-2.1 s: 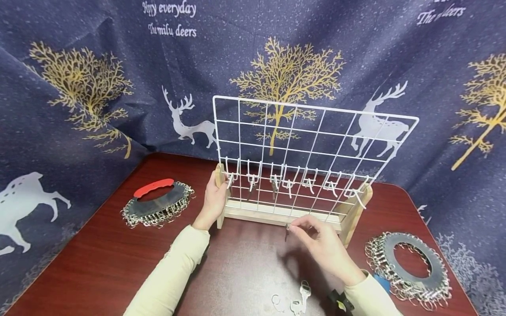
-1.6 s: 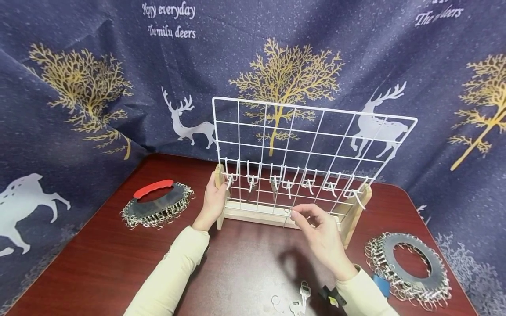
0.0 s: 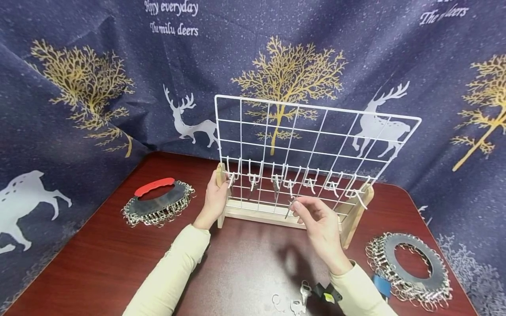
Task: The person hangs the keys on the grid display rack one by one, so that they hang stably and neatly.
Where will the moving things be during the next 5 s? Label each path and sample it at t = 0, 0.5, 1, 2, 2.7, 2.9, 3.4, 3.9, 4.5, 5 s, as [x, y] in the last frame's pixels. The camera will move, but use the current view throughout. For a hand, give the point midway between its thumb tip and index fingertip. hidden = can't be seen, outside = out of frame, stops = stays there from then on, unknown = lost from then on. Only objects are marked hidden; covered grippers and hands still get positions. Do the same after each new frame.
silver key with ring: [289, 210] [288, 205] [289, 198] stops
silver key with ring: [278, 303] [278, 303] [278, 303] [278, 303] [278, 303] [278, 301] [277, 301] [278, 297] [277, 295] [272, 286]
right hand: [295, 204] [297, 205] [297, 211] [275, 287] [280, 304] [279, 303] [277, 304] [279, 299] [278, 294] [272, 288]

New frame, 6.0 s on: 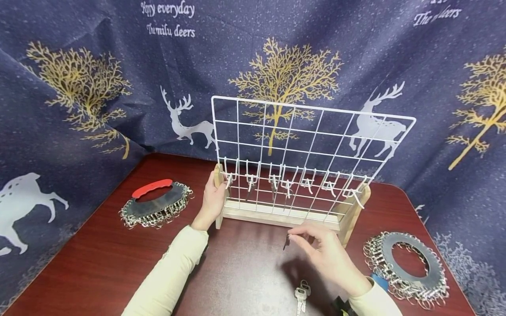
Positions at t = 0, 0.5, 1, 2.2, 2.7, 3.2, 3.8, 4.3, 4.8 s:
silver key with ring: [286, 241] [303, 223] [306, 214] [306, 204] [306, 203] [309, 203] [309, 203] [308, 191] [308, 191]
right hand: [289, 238] [306, 217] [312, 208] [314, 197] [314, 196] [316, 197] [316, 197] [320, 203] [321, 217]

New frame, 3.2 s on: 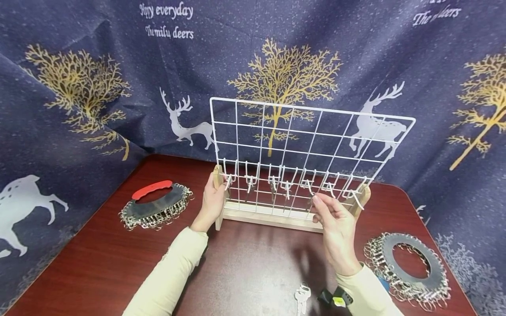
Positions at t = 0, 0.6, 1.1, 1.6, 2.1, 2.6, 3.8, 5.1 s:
silver key with ring: [308, 205] [309, 204] [308, 192] stops
silver key with ring: [305, 293] [305, 293] [305, 293] [305, 293] [305, 293] [305, 293] [302, 291] [302, 262]
right hand: [316, 198] [316, 198] [320, 204] [321, 218] [310, 239] [300, 278] [300, 288] [303, 261]

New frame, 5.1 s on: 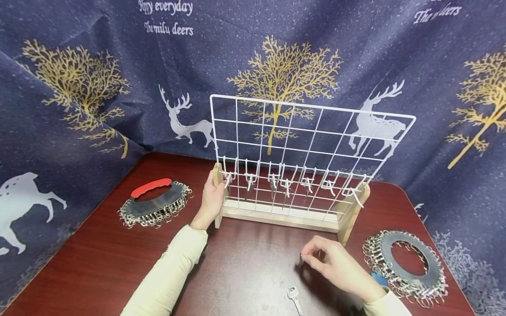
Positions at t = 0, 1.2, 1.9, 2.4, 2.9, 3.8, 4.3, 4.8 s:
silver key with ring: [301, 260] [329, 207] [329, 206] [329, 206] [328, 202] [327, 193] stops
right hand: [303, 259] [336, 201] [337, 198] [337, 198] [336, 201] [307, 229] [291, 278] [289, 290]

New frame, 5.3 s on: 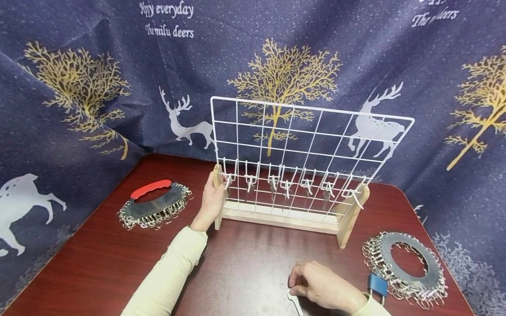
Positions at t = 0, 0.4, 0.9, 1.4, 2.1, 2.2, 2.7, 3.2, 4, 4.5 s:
silver key with ring: [295, 301] [296, 301] [296, 297] [295, 293] [302, 300] [301, 300] [302, 298] [297, 268] [338, 229] [354, 219]
right hand: [290, 293] [288, 294] [289, 294] [290, 290] [290, 290] [291, 290] [293, 283] [302, 265] [343, 226] [362, 214]

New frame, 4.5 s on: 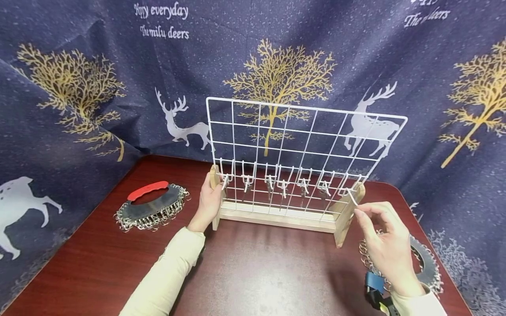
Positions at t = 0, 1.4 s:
silver key with ring: [350, 217] [346, 202]

